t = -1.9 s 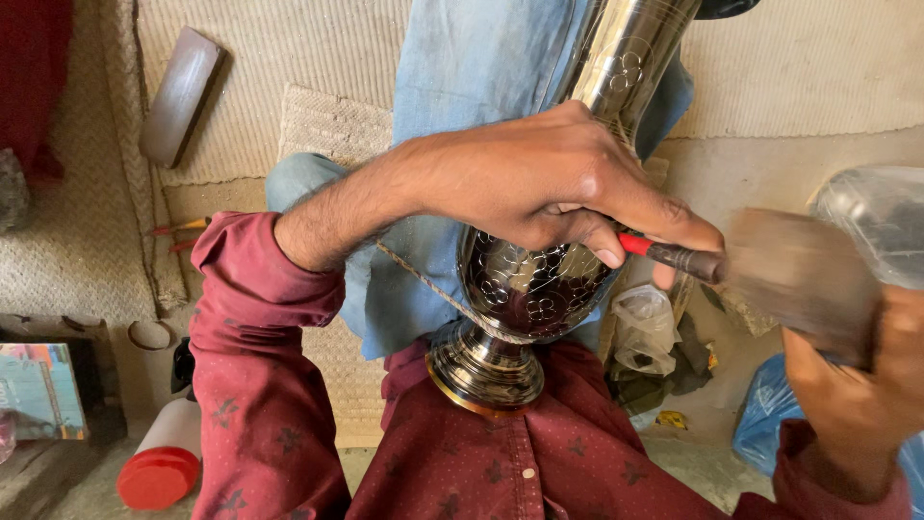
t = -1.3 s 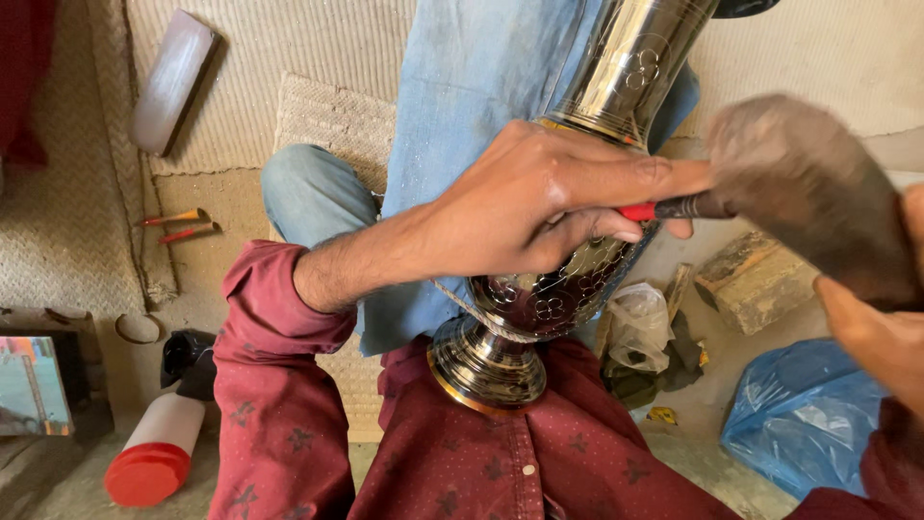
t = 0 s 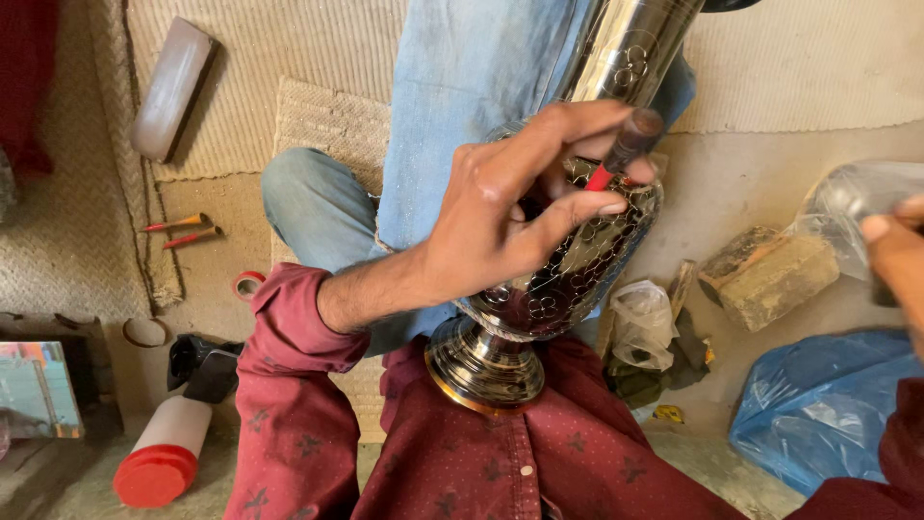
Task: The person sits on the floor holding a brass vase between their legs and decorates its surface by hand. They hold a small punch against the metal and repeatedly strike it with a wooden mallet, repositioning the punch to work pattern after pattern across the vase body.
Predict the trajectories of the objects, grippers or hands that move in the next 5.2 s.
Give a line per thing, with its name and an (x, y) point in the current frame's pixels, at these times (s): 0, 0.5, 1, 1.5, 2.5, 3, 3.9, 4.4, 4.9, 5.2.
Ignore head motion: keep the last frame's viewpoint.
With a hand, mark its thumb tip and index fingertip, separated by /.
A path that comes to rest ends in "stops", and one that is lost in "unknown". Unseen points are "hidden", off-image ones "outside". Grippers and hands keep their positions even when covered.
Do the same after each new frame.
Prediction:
small metal punch with red band: (621, 152) (687, 223) (694, 267) (669, 300) (619, 145) (586, 164) (541, 177) (582, 179) (646, 187) (649, 205)
dark wooden mallet: (886, 289) (883, 209) (832, 280) (810, 387) (889, 212) (731, 106) (713, 102) (692, 95) (860, 145) (733, 173)
left hand: (615, 204)/(630, 114) (639, 237)/(725, 194) (637, 273)/(755, 258) (612, 286)/(719, 333) (618, 201)/(635, 102) (587, 199)/(575, 142) (574, 204)/(533, 157) (584, 206)/(574, 151) (619, 224)/(653, 154) (630, 229)/(679, 163)
right hand: (874, 243)/(866, 259) (812, 299)/(837, 273) (748, 315)/(836, 294) (763, 316)/(811, 339) (827, 257)/(842, 253) (834, 171)/(851, 147) (837, 167)/(864, 97) (796, 167)/(769, 100) (799, 224)/(807, 200) (777, 248)/(791, 201)

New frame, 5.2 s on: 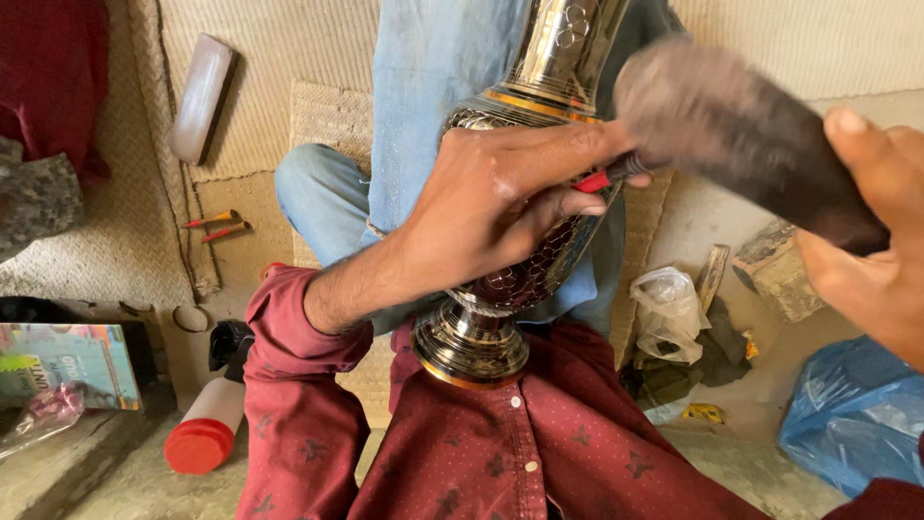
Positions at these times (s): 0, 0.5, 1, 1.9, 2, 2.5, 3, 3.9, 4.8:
small metal punch with red band: (612, 172) (560, 147) (542, 155) (608, 161) (624, 179) (644, 267) (527, 149) (593, 156) (545, 146)
dark wooden mallet: (754, 144) (879, 239) (774, 80) (849, 273) (875, 195) (815, 338) (806, 146) (758, 116) (847, 106)
left hand: (600, 199)/(633, 124) (559, 185)/(563, 110) (544, 183)/(536, 123) (596, 202)/(627, 120) (595, 216)/(644, 149) (583, 268)/(692, 262) (553, 183)/(518, 112) (585, 196)/(587, 118) (552, 191)/(547, 108)
right hand: (808, 224)/(821, 171) (805, 179)/(867, 91) (749, 166)/(788, 86) (852, 229)/(865, 247) (828, 244)/(846, 242) (718, 285)/(819, 310) (796, 219)/(886, 173) (833, 186)/(855, 188) (821, 202)/(841, 174)

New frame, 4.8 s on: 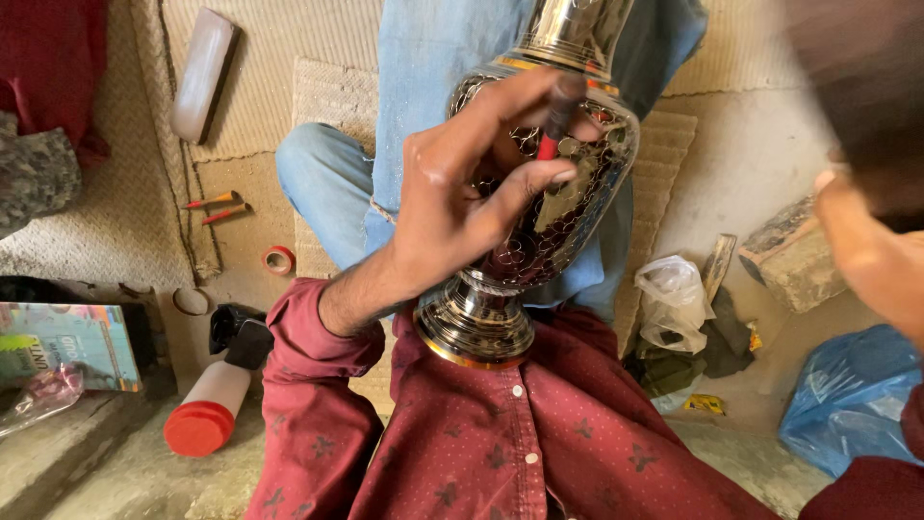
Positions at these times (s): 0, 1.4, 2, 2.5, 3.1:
small metal punch with red band: (557, 118) hidden (576, 136) (537, 151) (601, 161)
dark wooden mallet: (863, 90) (679, 123) (724, 97) (763, 73) (868, 106)
left hand: (563, 167)/(561, 77) (526, 178)/(470, 155) (574, 174)/(580, 90) (547, 176)/(529, 129) (584, 199)/(596, 131)
right hand: (833, 190)/(855, 160) (783, 167)/(783, 133) (852, 167)/(860, 136) (811, 159)/(812, 130) (841, 208)/(841, 185)

